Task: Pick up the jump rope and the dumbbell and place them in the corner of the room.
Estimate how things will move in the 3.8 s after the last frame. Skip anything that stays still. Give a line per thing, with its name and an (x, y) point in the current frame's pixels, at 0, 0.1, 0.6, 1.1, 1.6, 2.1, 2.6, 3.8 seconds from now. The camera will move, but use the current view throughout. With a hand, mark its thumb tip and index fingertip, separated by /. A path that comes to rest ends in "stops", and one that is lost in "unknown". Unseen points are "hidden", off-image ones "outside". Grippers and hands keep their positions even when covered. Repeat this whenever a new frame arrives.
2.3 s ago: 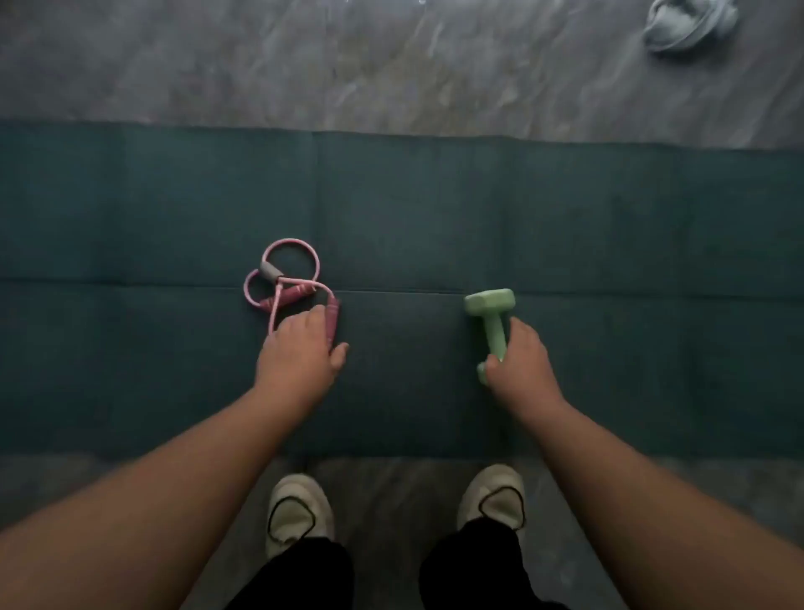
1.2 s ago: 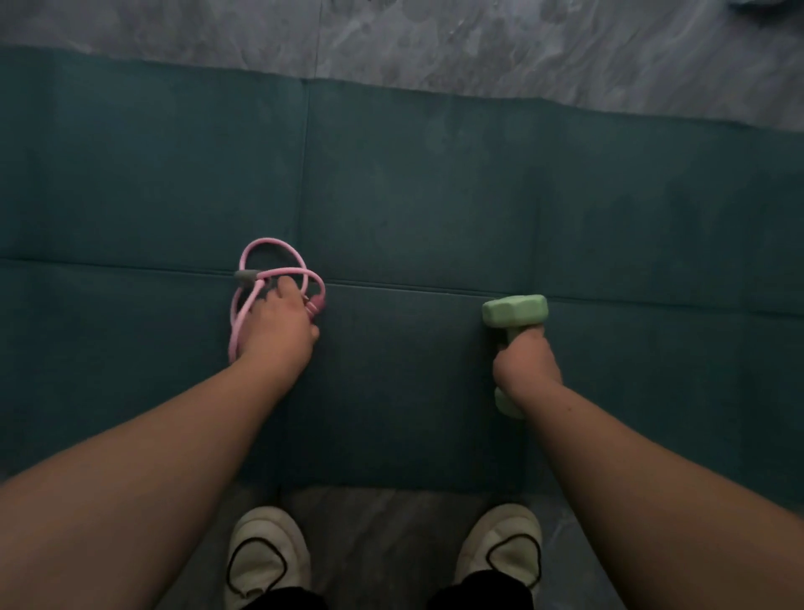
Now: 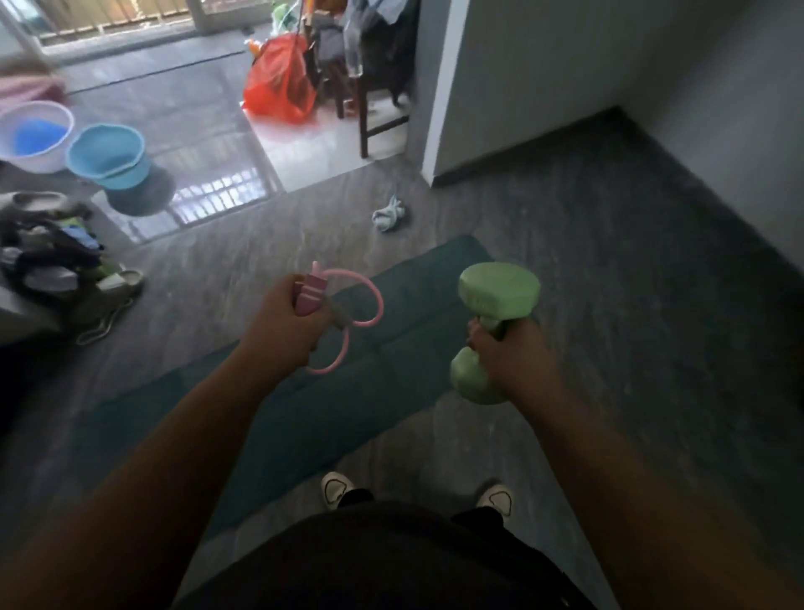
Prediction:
pink jump rope: (329, 312) (387, 310) outside outside outside outside outside (784, 90)
light green dumbbell: (491, 333) (549, 345) outside outside outside outside outside outside
left hand: (341, 309)/(331, 300) (406, 304)/(383, 295) outside outside outside outside outside (791, 92)/(783, 84)
right hand: (473, 324)/(478, 324) (529, 329)/(533, 331) outside outside outside outside outside outside

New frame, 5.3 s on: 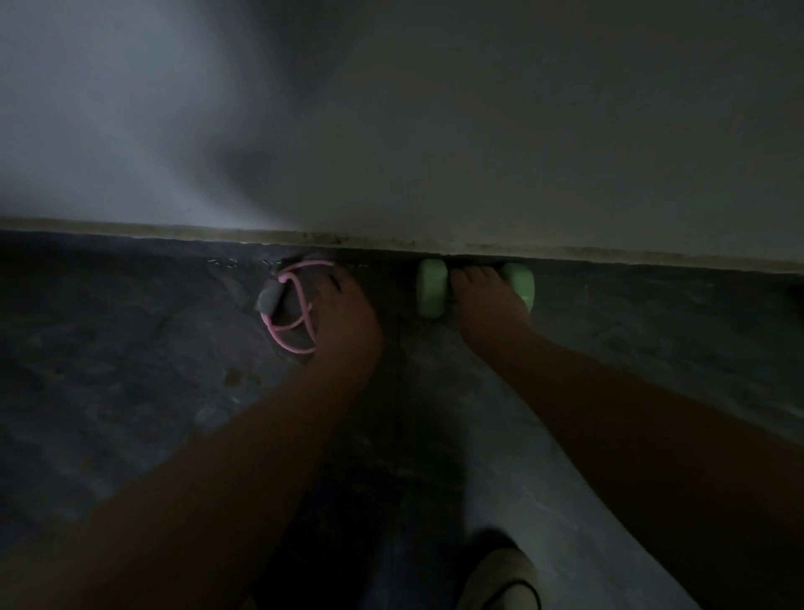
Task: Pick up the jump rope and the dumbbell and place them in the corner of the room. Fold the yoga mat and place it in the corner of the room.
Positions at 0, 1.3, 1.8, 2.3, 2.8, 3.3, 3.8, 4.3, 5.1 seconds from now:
light green dumbbell: (475, 288) (497, 288) (497, 288) (497, 288) hidden hidden hidden hidden hidden

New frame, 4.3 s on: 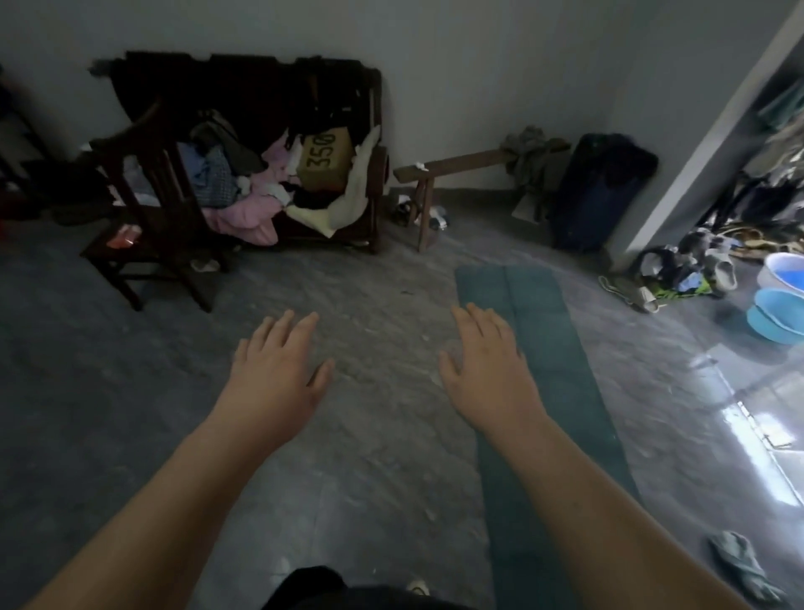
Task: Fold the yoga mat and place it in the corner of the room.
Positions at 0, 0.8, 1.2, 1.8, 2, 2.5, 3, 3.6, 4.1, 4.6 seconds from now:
teal and green yoga mat: (546, 384) (546, 384) (546, 384) (546, 384) (546, 384) (546, 384) (546, 384) (546, 384) (537, 414) (537, 410)
left hand: (327, 363)/(309, 315) (441, 189)/(441, 168) (529, 191)/(534, 175) (581, 216)/(600, 209) (585, 235)/(608, 230) (541, 330)/(560, 329) (497, 380)/(512, 388) (474, 382)/(495, 394) (476, 383)/(493, 395) (491, 379)/(501, 390)
right hand: (443, 348)/(461, 303) (502, 217)/(526, 205) (577, 224)/(602, 213) (612, 250)/(641, 253) (601, 267)/(628, 276) (556, 359)/(575, 362) (499, 413)/(511, 405) (483, 423)/(497, 411) (483, 421)/(498, 412) (508, 412)/(508, 410)

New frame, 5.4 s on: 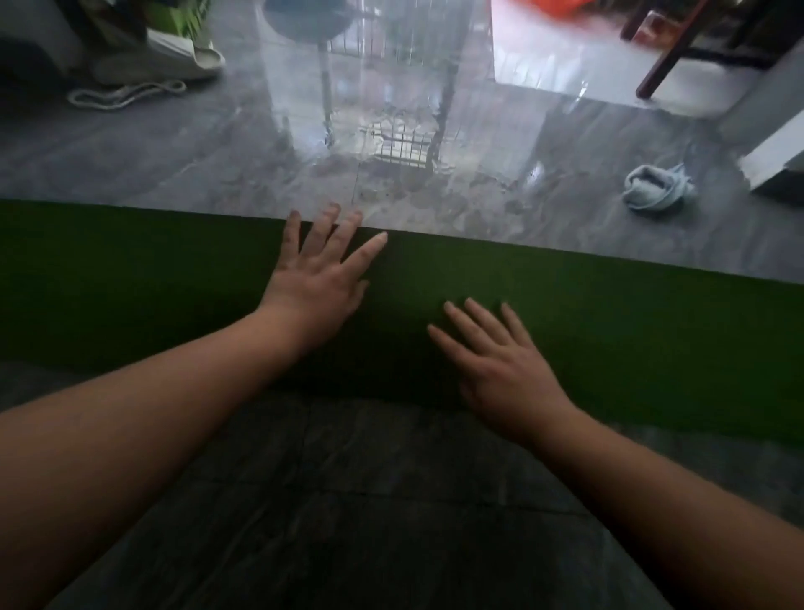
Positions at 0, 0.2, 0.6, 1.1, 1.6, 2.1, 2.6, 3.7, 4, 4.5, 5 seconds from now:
teal and green yoga mat: (415, 317) (415, 313) (426, 325) (433, 322) (438, 324) (434, 326) (441, 391) (573, 405) (565, 402) (551, 401) (497, 403)
left hand: (365, 284)/(381, 230) (364, 338)/(380, 293) (337, 399)/(355, 361) (382, 381)/(406, 341) (462, 413)/(481, 364) (421, 401)/(475, 369) (417, 487)/(474, 444) (608, 517)/(629, 476) (625, 517)/(657, 472) (700, 510)/(708, 446) (640, 420)/(663, 431)
right hand: (463, 378)/(434, 326) (462, 380)/(444, 331) (481, 424)/(461, 375) (502, 407)/(485, 366) (549, 420)/(546, 375) (573, 416)/(545, 371) (582, 509)/(550, 453) (793, 513)/(801, 506) (797, 507)/outside (773, 513)/(797, 503) (736, 531)/(733, 512)

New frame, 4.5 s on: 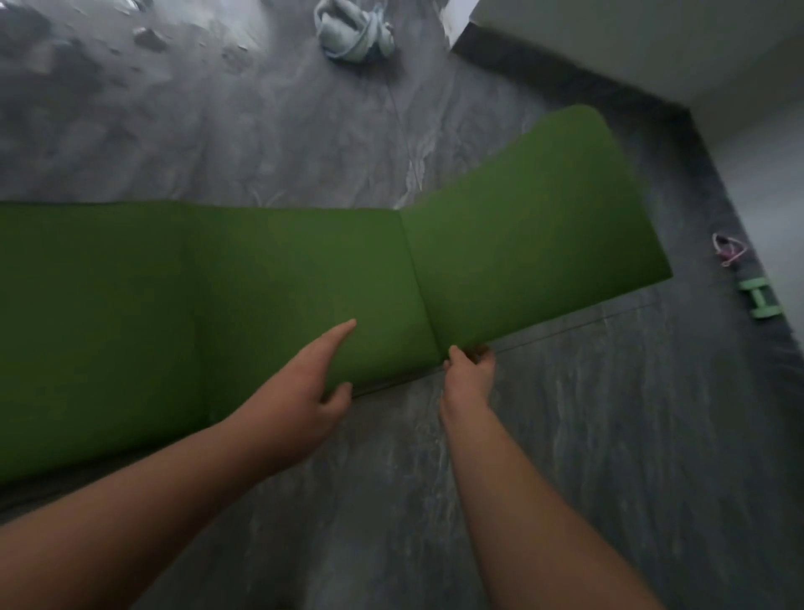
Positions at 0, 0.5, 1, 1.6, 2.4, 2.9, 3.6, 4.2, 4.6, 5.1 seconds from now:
teal and green yoga mat: (201, 308) (100, 332) (62, 340) (5, 342) outside outside outside hidden hidden hidden
left hand: (349, 383)/(355, 314) (259, 306)/(306, 311) (238, 388)/(233, 351) (222, 419)/(210, 369) (107, 463)/(137, 392) (131, 456)/(133, 367) outside unknown
right hand: (448, 351)/(465, 337) (421, 378)/(418, 363) (398, 389)/(408, 369) (255, 436)/(223, 374) (262, 419)/(235, 364) (266, 409)/(247, 370) outside unknown

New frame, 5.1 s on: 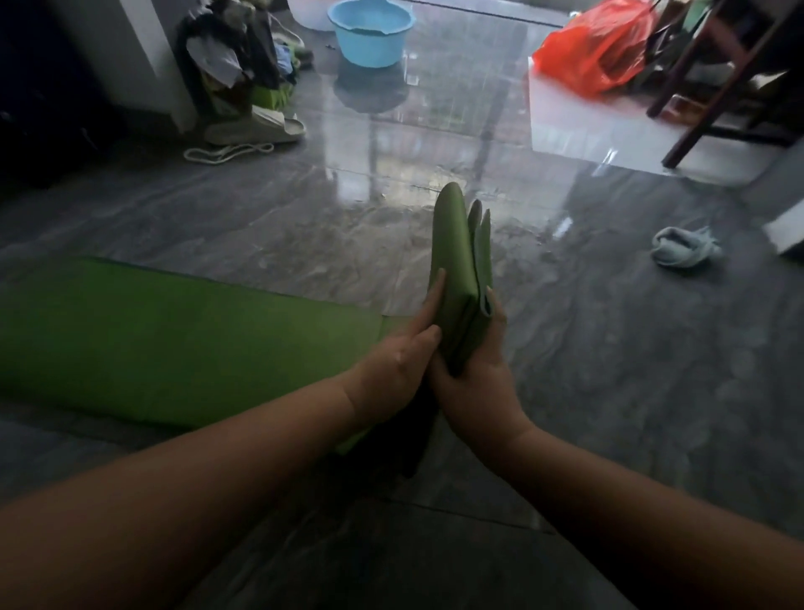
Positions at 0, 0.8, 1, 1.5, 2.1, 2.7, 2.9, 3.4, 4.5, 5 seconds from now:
teal and green yoga mat: (415, 333) (624, 376) (608, 359) (382, 383) (322, 412) (315, 413) (315, 412) (315, 389) (467, 272) (458, 282)
left hand: (445, 327)/(443, 277) (729, 429)/(750, 368) (665, 396)/(688, 340) (374, 360)/(372, 358) (282, 491)/(300, 449) (255, 495)/(285, 466) (254, 500)/(278, 471) (264, 468)/(276, 402) (465, 269)/(449, 200) (474, 287)/(460, 236)
right hand: (427, 345)/(480, 286) (731, 433)/(748, 399) (674, 407)/(703, 373) (410, 439)/(407, 369) (341, 501)/(313, 452) (331, 498)/(307, 457) (331, 498)/(308, 456) (342, 457)/(328, 405) (492, 287)/(503, 256) (474, 282)/(518, 232)

